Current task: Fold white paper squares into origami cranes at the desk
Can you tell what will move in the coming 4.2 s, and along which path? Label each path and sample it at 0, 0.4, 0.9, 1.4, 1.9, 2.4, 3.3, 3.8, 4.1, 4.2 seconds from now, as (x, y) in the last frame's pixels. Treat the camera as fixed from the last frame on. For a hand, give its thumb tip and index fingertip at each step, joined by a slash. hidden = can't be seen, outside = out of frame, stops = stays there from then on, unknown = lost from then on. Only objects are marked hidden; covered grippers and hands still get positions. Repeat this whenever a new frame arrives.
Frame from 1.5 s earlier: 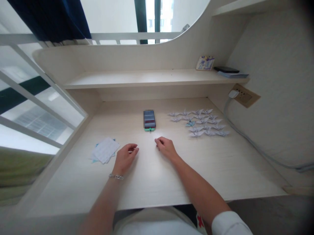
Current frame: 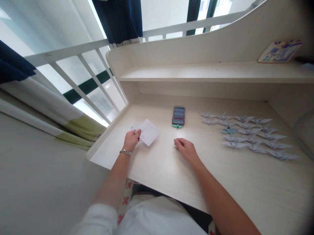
white paper square: (148, 133) (173, 142) (173, 144) (173, 141) (172, 141) (172, 141) (175, 138) (174, 146) (175, 144) (174, 143)
left hand: (141, 130)/(141, 136) (165, 144)/(164, 145) (166, 142)/(164, 141) (165, 141)/(163, 139) (165, 142)/(163, 138) (165, 141)/(163, 138) (169, 140)/(168, 137) (171, 139)/(171, 132) (174, 137)/(175, 131) (175, 136)/(177, 133)
right hand: (175, 141)/(174, 142) (180, 139)/(181, 140) (183, 137)/(183, 139) (181, 144)/(183, 142) (182, 145)/(183, 141) (183, 146)/(182, 141) (188, 139)/(187, 139) (186, 143)/(182, 141) (185, 139)/(185, 136) (185, 138)/(185, 136)

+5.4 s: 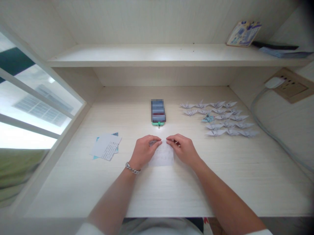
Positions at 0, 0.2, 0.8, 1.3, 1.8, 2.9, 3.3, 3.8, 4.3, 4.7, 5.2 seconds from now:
left hand: (161, 142)/(162, 142) (161, 143)/(162, 142) (162, 143)/(163, 144) (153, 141)/(153, 142) (160, 145)/(161, 146) (160, 146)/(159, 146) (157, 145)/(154, 145) (162, 147)/(162, 147) (162, 145)/(161, 146) (162, 146)/(161, 144) (161, 145)/(160, 143)
right hand: (169, 142)/(166, 141) (169, 143)/(165, 141) (169, 144)/(166, 144) (170, 145)/(168, 147) (169, 146)/(167, 148) (169, 147)/(166, 148) (169, 146)/(167, 147) (169, 147)/(167, 148) (169, 146)/(166, 148) (169, 146)/(166, 146) (170, 145)/(167, 144)

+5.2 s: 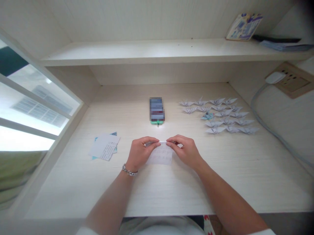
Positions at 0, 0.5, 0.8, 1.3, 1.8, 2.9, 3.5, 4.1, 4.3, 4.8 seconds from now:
white paper square: (160, 154) (160, 155) (159, 157) (160, 159) (163, 158) (160, 162) (158, 163) (159, 162) (160, 159) (160, 158)
left hand: (160, 144)/(159, 142) (160, 144)/(159, 143) (161, 145)/(161, 145) (160, 146)/(160, 147) (148, 139)/(148, 140) (162, 148)/(164, 150) (159, 148)/(161, 151) (158, 146)/(160, 149) (159, 147)/(160, 147) (159, 146)/(162, 147)
right hand: (169, 144)/(166, 143) (170, 144)/(167, 144) (170, 145)/(167, 146) (169, 146)/(168, 147) (173, 145)/(171, 146) (167, 149)/(164, 151) (169, 149)/(166, 150) (171, 147)/(169, 149) (171, 144)/(169, 145) (170, 145)/(167, 146)

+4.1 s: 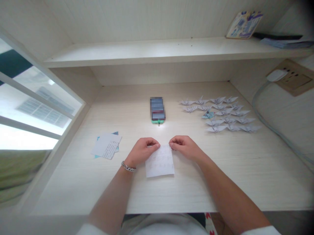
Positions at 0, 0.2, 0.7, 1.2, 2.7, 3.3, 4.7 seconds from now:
white paper square: (159, 161) (161, 157) (161, 157) (159, 161) (167, 157) (167, 157) (161, 162)
left hand: (159, 145)/(160, 148) (160, 145)/(161, 146) (160, 145)/(162, 145) (159, 147)/(161, 149) (158, 146)/(160, 148) (153, 144)/(155, 147) (158, 147)/(160, 149)
right hand: (171, 145)/(169, 147) (171, 142)/(169, 144) (170, 144)/(168, 145) (176, 146)/(174, 148) (175, 142)/(174, 144) (175, 141)/(175, 143) (173, 150)/(171, 152)

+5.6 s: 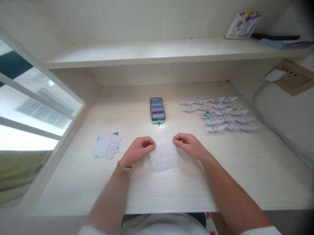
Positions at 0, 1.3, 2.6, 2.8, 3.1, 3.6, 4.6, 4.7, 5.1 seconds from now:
white paper square: (164, 157) (168, 161) (170, 155) (168, 153) (168, 152) (165, 153) (164, 159) stops
left hand: (156, 147)/(157, 149) (164, 149)/(165, 150) (160, 143)/(159, 139) (158, 143)/(159, 137) (157, 140)/(158, 137) (157, 139)/(158, 139) (161, 143)/(162, 146) (160, 142)/(160, 146) (162, 144)/(162, 145)
right hand: (175, 142)/(174, 144) (169, 145)/(166, 142) (174, 141)/(173, 139) (174, 143)/(172, 136) (174, 142)/(172, 134) (172, 141)/(169, 139) (168, 147)/(166, 144) stops

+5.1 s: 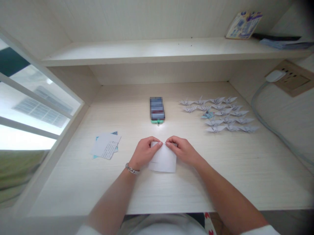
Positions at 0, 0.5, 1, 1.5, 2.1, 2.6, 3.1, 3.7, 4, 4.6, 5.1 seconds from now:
white paper square: (163, 158) (161, 159) (162, 170) (159, 173) (156, 170) (160, 165) (159, 165) (159, 167) (160, 166) (161, 168) (162, 167)
left hand: (162, 144)/(162, 145) (158, 141)/(158, 143) (163, 149)/(164, 152) (164, 151)/(166, 155) (164, 151)/(165, 154) (160, 145)/(162, 147) (162, 147)/(164, 149) stops
right hand: (167, 145)/(165, 146) (169, 144)/(169, 149) (167, 148)/(163, 149) (168, 151)/(164, 154) (168, 149)/(165, 152) (167, 145)/(166, 148) (167, 148)/(163, 149) (168, 148)/(165, 150) stops

